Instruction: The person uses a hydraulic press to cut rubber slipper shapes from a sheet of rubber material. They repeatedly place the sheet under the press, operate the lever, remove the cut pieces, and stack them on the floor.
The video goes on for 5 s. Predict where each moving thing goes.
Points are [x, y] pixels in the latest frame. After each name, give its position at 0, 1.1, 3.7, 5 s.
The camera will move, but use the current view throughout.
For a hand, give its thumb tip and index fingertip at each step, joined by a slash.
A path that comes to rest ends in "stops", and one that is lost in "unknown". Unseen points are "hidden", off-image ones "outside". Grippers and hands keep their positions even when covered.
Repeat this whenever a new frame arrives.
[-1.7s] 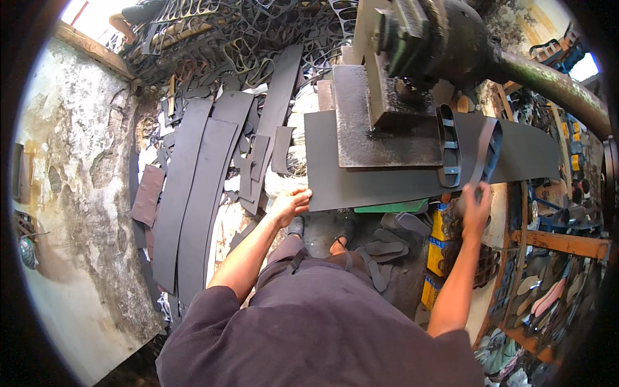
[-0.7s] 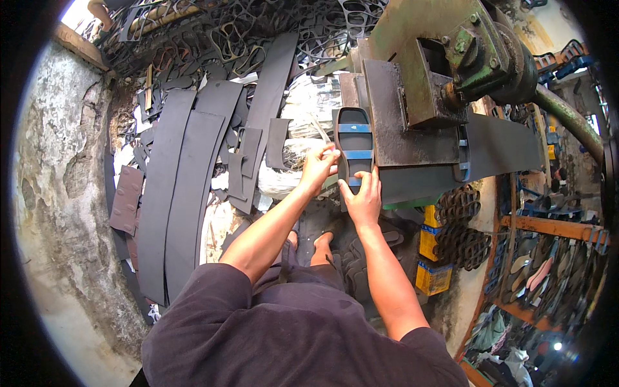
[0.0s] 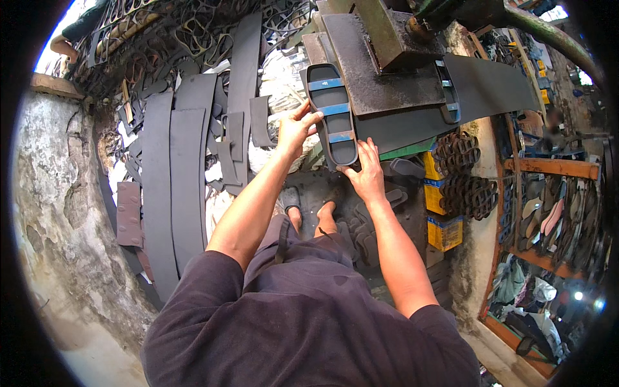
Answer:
long dark rubber sheet: [426, 121] [442, 111] [430, 109] [430, 109]
sole-shaped cutting die with blue crossbars: [333, 114] [369, 132] [300, 94] [361, 158]
left hand: [322, 115]/[310, 101] [346, 104]/[337, 93] [322, 106]/[284, 99] [371, 176]/[351, 128]
right hand: [342, 167]/[356, 142] [385, 152]/[397, 132] unknown

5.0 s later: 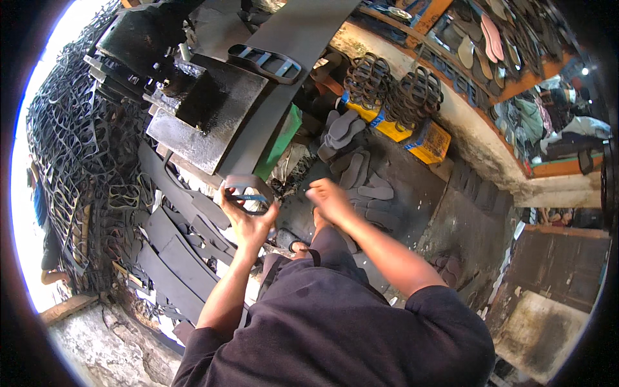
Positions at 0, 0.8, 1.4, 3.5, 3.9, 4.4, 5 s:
long dark rubber sheet: [276, 97] [297, 97] [294, 107] [275, 71] stops
sole-shaped cutting die with blue crossbars: [248, 195] [270, 59] [222, 181] hidden hidden hidden [211, 190]
metal press lever: outside outside outside hidden [274, 83] [247, 33] outside
left hand: [269, 199]/[221, 185] [234, 186]/[231, 185] [233, 202]/[236, 198] unknown
right hand: [312, 195]/[318, 183] [289, 74]/[297, 60] [242, 215]/[243, 192] outside [307, 138]/[327, 114] unknown

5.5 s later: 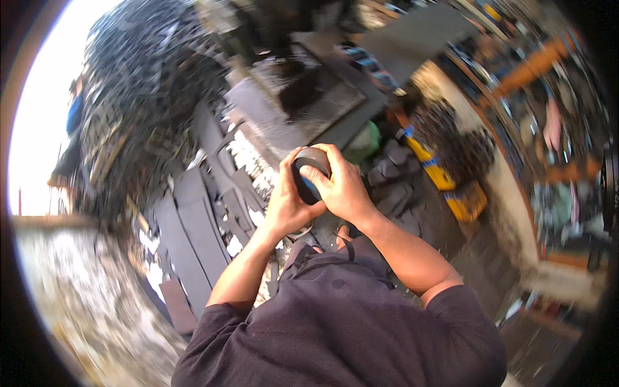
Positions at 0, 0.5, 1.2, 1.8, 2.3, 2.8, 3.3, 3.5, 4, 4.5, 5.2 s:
sole-shaped cutting die with blue crossbars: [309, 176] [430, 236] [367, 47] hidden hidden hidden hidden hidden hidden hidden hidden
bunch of dark rubber soles: [313, 160] [457, 235] [414, 263] [393, 301] [362, 302] [373, 286] [366, 301] [372, 292] [378, 284] [386, 278] [382, 278]
left hand: [326, 201]/[299, 149] [414, 251]/[447, 221] [376, 33]/[346, 31] [401, 47]/[398, 35] [377, 261]/[395, 259] [353, 254]/[360, 266] [361, 278]/[371, 279] [362, 280]/[369, 278] [381, 261]/[390, 254] [380, 272]/[383, 264] [383, 258]/[393, 255]
right hand: [306, 170]/[315, 149] [454, 224]/[448, 219] [412, 281]/[413, 286] [383, 319]/[380, 324] [348, 301]/[348, 305] [359, 275]/[364, 285] [360, 296]/[360, 298] [367, 291]/[366, 290] [374, 278]/[373, 275] [375, 271]/[375, 270] [375, 278]/[375, 280]

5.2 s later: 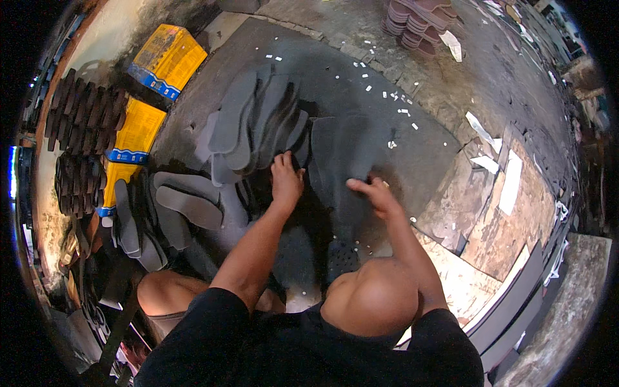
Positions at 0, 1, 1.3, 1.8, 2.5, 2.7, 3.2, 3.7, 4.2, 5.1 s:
bunch of dark rubber soles: [343, 166] [370, 183] [369, 173] [420, 156] [475, 136] [430, 128] [399, 128] stops
bunch of dark rubber soles: hidden hidden [264, 111] [264, 111] [264, 111] [264, 111] [254, 108] [285, 117] [332, 149] [365, 139]
left hand: [304, 171]/[291, 152] [357, 226]/[361, 183] [334, 162]/[326, 140] [411, 195]/[418, 172] [192, 111]/[177, 107] [195, 123]/[181, 124] [259, 115]/[236, 109] [267, 120]/[254, 127] [307, 136]/[284, 135] [354, 184]/[329, 159]
right hand: [348, 183]/[360, 169] [352, 221]/[377, 176] [371, 214]/[396, 182] [369, 205]/[391, 183] [465, 138]/[483, 148] [428, 130]/[425, 134] [290, 119]/[298, 127] [288, 125]/[290, 122] [331, 159]/[338, 143] [353, 194]/[364, 165]

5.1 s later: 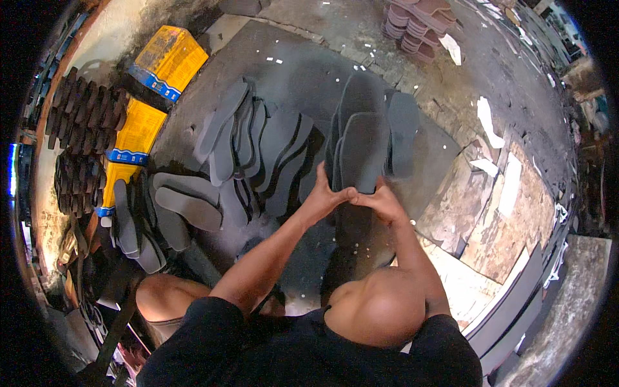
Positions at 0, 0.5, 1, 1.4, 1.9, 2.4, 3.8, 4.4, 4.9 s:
bunch of dark rubber soles: [360, 140] [380, 185] [380, 193] [372, 188] [409, 149] [410, 128] stops
bunch of dark rubber soles: [276, 150] [276, 150] [276, 150] [276, 150] [276, 150] [276, 150] [264, 117] [287, 126] [362, 153]
left hand: [350, 186]/[325, 162] [369, 227]/[365, 143] [370, 233]/[367, 163] [336, 197]/[332, 160] [309, 170]/[291, 152] [318, 182]/[305, 165] [245, 124]/[236, 133] [272, 141]/[279, 135] [348, 221]/[339, 147]
right hand: [349, 196]/[360, 167] [371, 212]/[383, 175] [395, 191]/[383, 182] [369, 223]/[394, 192] [402, 167]/[415, 149] [374, 150]/[386, 141] [276, 113]/[294, 107] [289, 162]/[301, 128] [356, 227]/[387, 160]

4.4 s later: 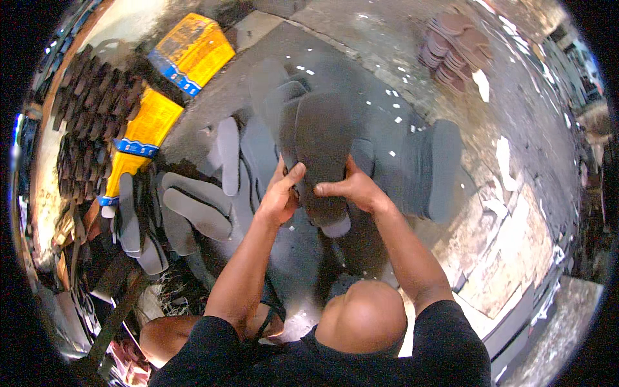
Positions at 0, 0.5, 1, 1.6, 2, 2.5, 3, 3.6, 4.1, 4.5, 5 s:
bunch of dark rubber soles: [317, 150] [392, 194] [380, 238] [382, 235] [384, 228] [352, 219] [381, 246] [399, 219] [459, 164] stops
left hand: [301, 165]/[304, 154] [367, 256]/[367, 180] [360, 277]/[371, 204] [359, 264]/[374, 194] [353, 260]/[366, 189] [320, 221]/[341, 196] [390, 235]/[394, 199] [279, 133]/[270, 113] [332, 165]/[311, 151] [308, 170]/[287, 157] [276, 173]/[258, 159]
right hand: [315, 189]/[328, 150] [371, 260]/[410, 198] [370, 272]/[389, 226] [397, 232]/[371, 219] [374, 253]/[376, 221] [356, 258]/[394, 218] [354, 253]/[395, 226] [387, 240]/[418, 197] [466, 153]/[449, 159] [491, 165]/[515, 153] [360, 164]/[375, 151]

